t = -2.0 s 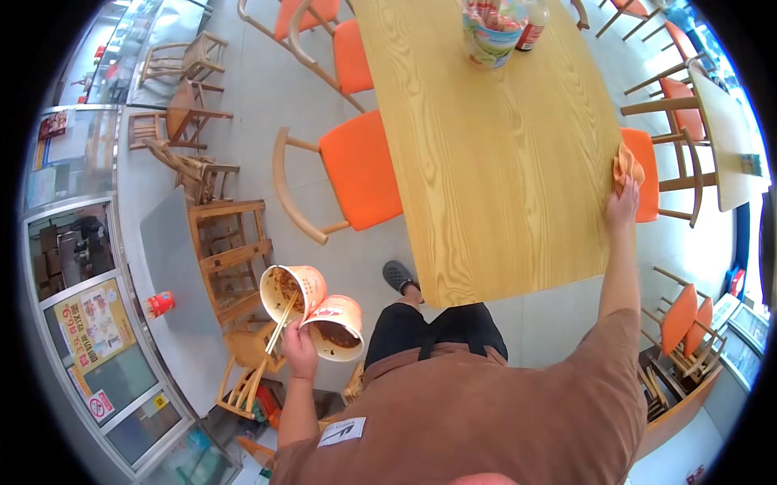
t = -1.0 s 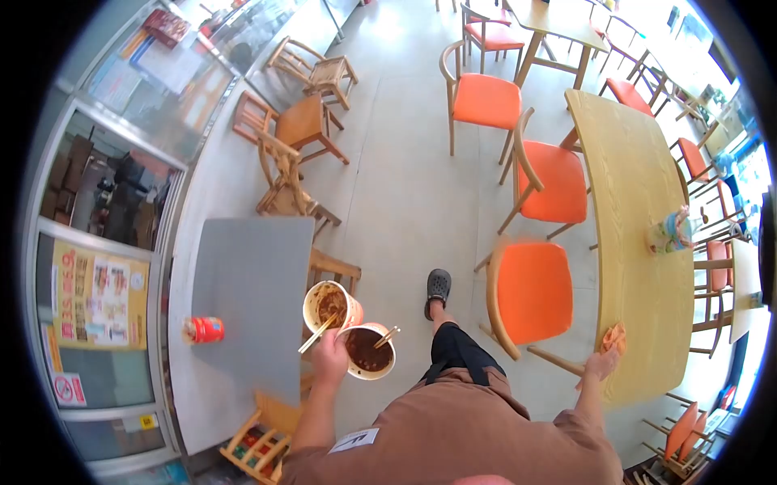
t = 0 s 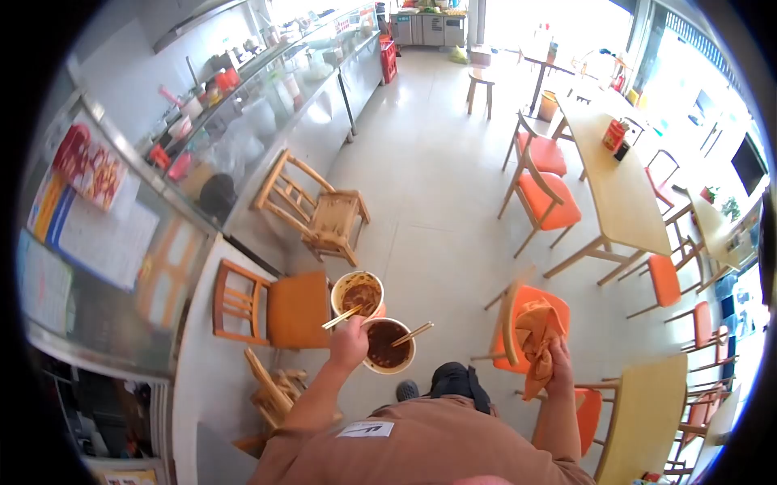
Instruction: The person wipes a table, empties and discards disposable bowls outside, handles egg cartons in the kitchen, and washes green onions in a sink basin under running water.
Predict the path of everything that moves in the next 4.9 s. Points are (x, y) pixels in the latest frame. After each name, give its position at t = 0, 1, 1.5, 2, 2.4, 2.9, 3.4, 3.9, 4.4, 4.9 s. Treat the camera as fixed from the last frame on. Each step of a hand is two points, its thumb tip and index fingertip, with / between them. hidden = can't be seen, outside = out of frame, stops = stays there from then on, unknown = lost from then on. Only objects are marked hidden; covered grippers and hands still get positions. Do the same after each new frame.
paper bowl with orange sauce stains: (358, 296) (430, 66) (487, 48) (536, 55) (571, 65) (607, 77) (633, 88) (652, 95) (670, 105) (682, 112)
paper bowl with dark soup: (387, 344) (440, 81) (489, 58) (532, 60) (563, 68) (600, 82) (627, 89) (650, 97) (667, 106) (680, 114)
pair of wooden chopsticks: (342, 316) (421, 69) (479, 48) (529, 54) (565, 64) (603, 72) (636, 81) (659, 95) (675, 106) (686, 114)
pair of wooden chopsticks: (413, 335) (453, 80) (498, 52) (542, 50) (572, 52) (610, 67) (637, 81) (659, 95) (675, 106) (686, 114)
orange cleaning cloth: (537, 338) (480, 83) (503, 56) (544, 52) (574, 54) (607, 75) (637, 81) (659, 97) (675, 107) (687, 116)
left hand: (367, 324)/(365, 322) (431, 73)/(431, 74) (485, 52)/(486, 53) (532, 57)/(531, 57) (564, 66)/(565, 67) (601, 81)/(602, 82) (628, 88)/(628, 88) (650, 95)/(649, 95) (667, 104)/(667, 104) (680, 112)/(680, 112)
right hand: (555, 338)/(550, 328) (483, 74)/(480, 77) (503, 50)/(502, 53) (550, 50)/(548, 52) (576, 51)/(575, 53) (604, 71)/(604, 74) (640, 81)/(639, 82) (663, 97)/(662, 97) (679, 108)/(678, 108) (690, 117)/(689, 117)

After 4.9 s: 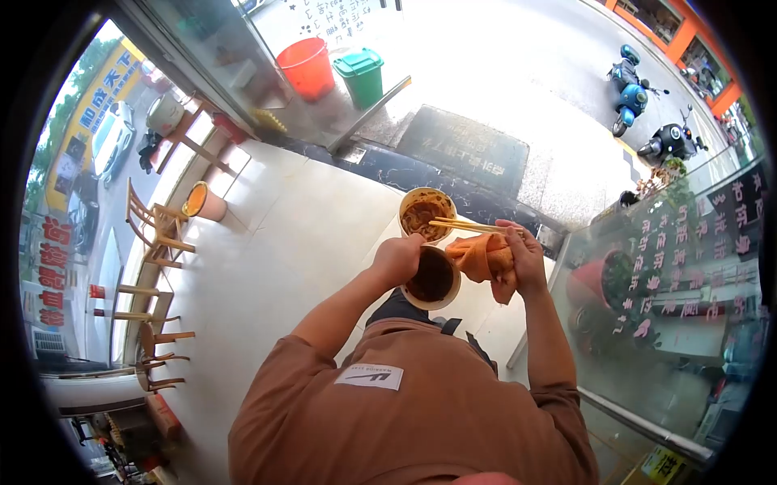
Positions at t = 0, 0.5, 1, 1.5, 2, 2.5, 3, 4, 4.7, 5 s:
paper bowl with orange sauce stains: (426, 215) (475, 76) (473, 30) (457, 16) (422, 4) (380, 18) (365, 28) (399, 32) (394, 33) (371, 39)
paper bowl with dark soup: (431, 278) (481, 119) (485, 57) (467, 35) (438, 16) (400, 20) (376, 24) (395, 30) (391, 29) (372, 34)
pair of wooden chopsticks: (465, 226) (504, 74) (500, 26) (472, 14) outside (394, 6) (317, 18) hidden hidden hidden
pair of wooden chopsticks: (467, 222) (506, 73) (500, 25) (472, 13) outside (393, 5) (317, 18) hidden hidden hidden
orange cleaning cloth: (486, 261) (519, 91) (517, 36) (485, 20) outside (406, 4) (327, 17) (365, 37) (367, 26) (354, 29)
left hand: (418, 249)/(417, 247) (471, 93)/(469, 93) (476, 38)/(474, 38) (458, 23)/(457, 23) (428, 7)/(428, 8) (391, 17)/(390, 18) (373, 26)/(372, 27) (400, 29)/(399, 30) (395, 29)/(395, 29) (374, 35)/(374, 36)
right hand: (512, 228)/(499, 223) (536, 75)/(528, 77) (526, 25)/(520, 28) (492, 12)/(488, 14) outside outside (322, 11)/(322, 15) (365, 40)/(364, 43) (362, 25)/(361, 29) (346, 29)/(347, 31)

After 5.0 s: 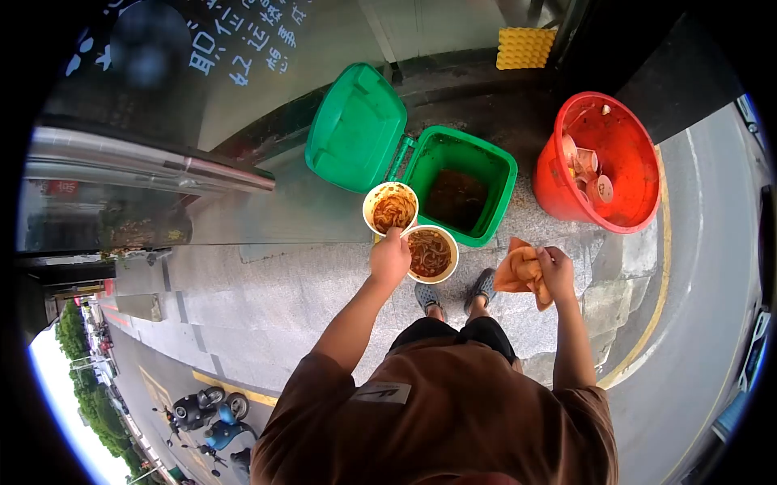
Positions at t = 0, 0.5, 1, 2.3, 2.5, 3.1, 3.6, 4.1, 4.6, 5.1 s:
paper bowl with orange sauce stains: (391, 209) (447, 173) (454, 171) (594, 126) (620, 157) hidden hidden hidden hidden hidden
paper bowl with dark soup: (430, 253) (466, 208) (469, 214) (604, 171) (635, 195) hidden hidden hidden hidden hidden
orange cleaning cloth: (522, 270) (547, 354) (554, 349) (564, 345) (560, 353) (559, 340) hidden hidden hidden hidden
green trash bin lid: (356, 129) (356, 129) (356, 129) (356, 129) (356, 129) (359, 127) (506, 159) (506, 159) hidden hidden
left hand: (405, 239)/(402, 235) (461, 192)/(456, 193) (474, 193)/(469, 192) (598, 152)/(589, 145) (607, 171)/(593, 137) (338, 148)/(307, 140) (287, 314)/(288, 308) (235, 272)/(239, 267) (176, 213)/(180, 212) (184, 192)/(188, 194)
right hand: (541, 250)/(541, 253) (568, 346)/(563, 349) (574, 344)/(569, 348) (585, 338)/(579, 342) (582, 346)/(576, 351) (569, 319)/(570, 329) (435, 290)/(450, 297) (275, 258)/(289, 255) (217, 170)/(228, 168) (197, 92)/(205, 91)

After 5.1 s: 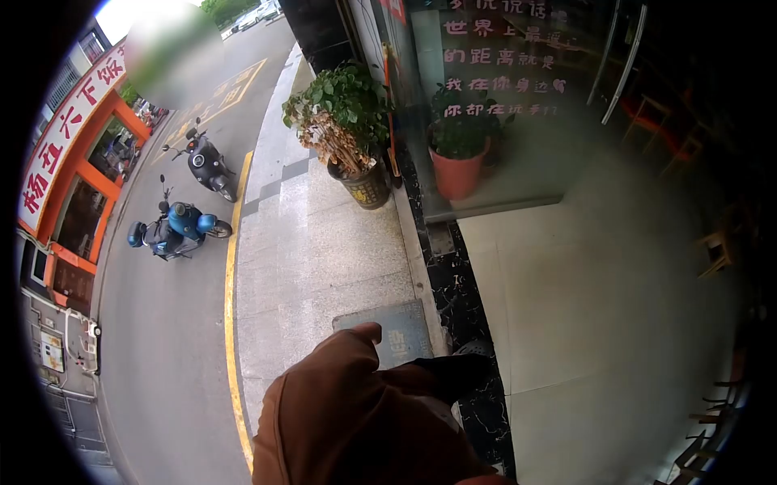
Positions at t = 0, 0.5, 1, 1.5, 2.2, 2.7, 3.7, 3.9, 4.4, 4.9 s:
orange cleaning cloth: hidden hidden (666, 416) (715, 382) (745, 354) (742, 351) hidden hidden hidden hidden
left hand: (373, 341)/(374, 340) (562, 276)/(558, 274) (670, 262)/(665, 263) (731, 274)/(728, 273) (731, 265)/(730, 264) (754, 270)/(752, 270) (763, 263)/(763, 263) unknown
right hand: (478, 448)/(480, 450) (561, 469)/(554, 473) (686, 406)/(676, 415) (714, 374)/(706, 383) unknown

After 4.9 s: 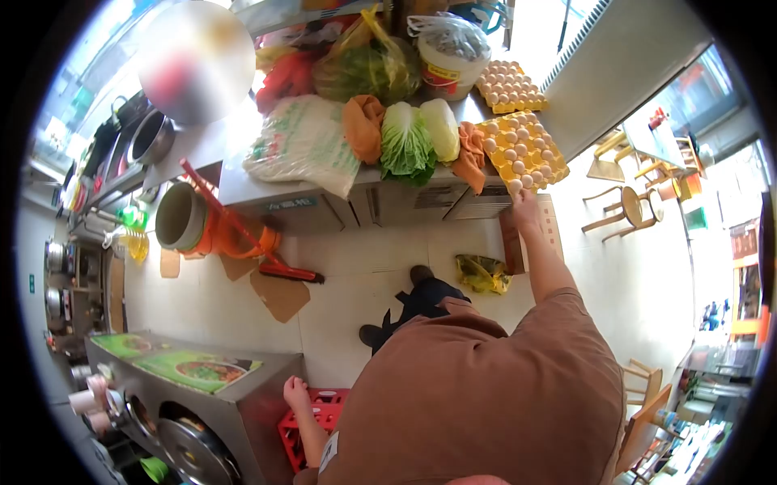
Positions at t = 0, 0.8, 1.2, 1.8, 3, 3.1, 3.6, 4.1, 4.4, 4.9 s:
orange cleaning cloth: (470, 155) (470, 155) (470, 155) (458, 128) (467, 136) stops
partly filled yellow egg tray: (522, 152) (520, 149) (536, 148) (530, 147) (534, 126) stops
full yellow egg tray: (510, 87) (510, 87) (510, 87) (510, 87) (506, 84) (509, 84) (530, 106) (537, 138) (534, 142) (548, 137)
left hand: (298, 377)/(298, 373) (505, 159)/(503, 164) (520, 156)/(517, 159) (493, 127)/(470, 125) (499, 81)/(486, 78) (502, 81)/(491, 78) (531, 110)/(516, 103) (537, 151)/(522, 143) (525, 145)/(514, 144) (527, 112)/(521, 117)
right hand: (515, 191)/(519, 189) (551, 133)/(548, 144) (567, 143)/(562, 154) (562, 140)/(560, 152) (528, 69)/(534, 77) (531, 71)/(537, 77) (558, 94)/(563, 99) (565, 131)/(567, 131) (562, 128)/(562, 129) (579, 140)/(581, 146)

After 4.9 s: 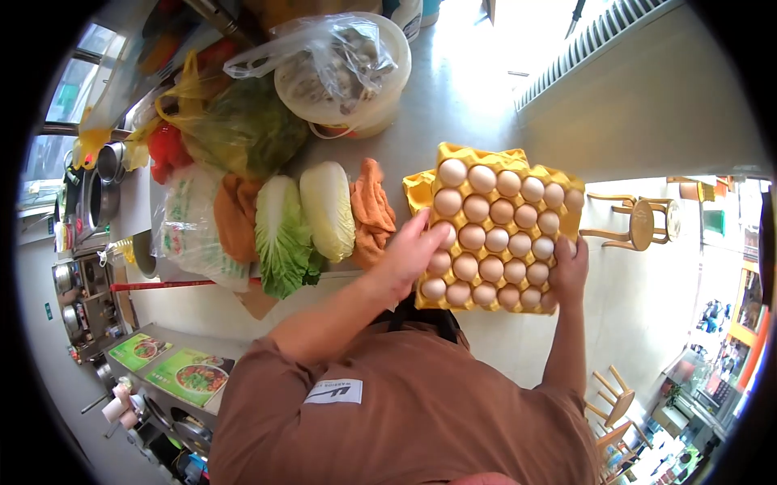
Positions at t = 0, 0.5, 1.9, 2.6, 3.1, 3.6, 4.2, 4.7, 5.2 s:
full yellow egg tray: (500, 234) (490, 229) (456, 196) hidden hidden hidden hidden hidden hidden
left hand: (448, 224)/(448, 210) (504, 161)/(493, 158) (295, 390)/(298, 390) (278, 426)/(283, 424) (215, 411)/(218, 409) (180, 393)/(181, 391) (120, 361)/(121, 364) (95, 321)/(96, 323) (80, 274)/(82, 274)
right hand: (559, 238)/(564, 235) (522, 286)/(517, 281) (417, 316)/(426, 317) (232, 359)/(236, 356) (172, 334)/(174, 330) (138, 323)/(140, 319) (113, 313)/(115, 307) (93, 284)/(95, 280) (80, 262)/(82, 260)

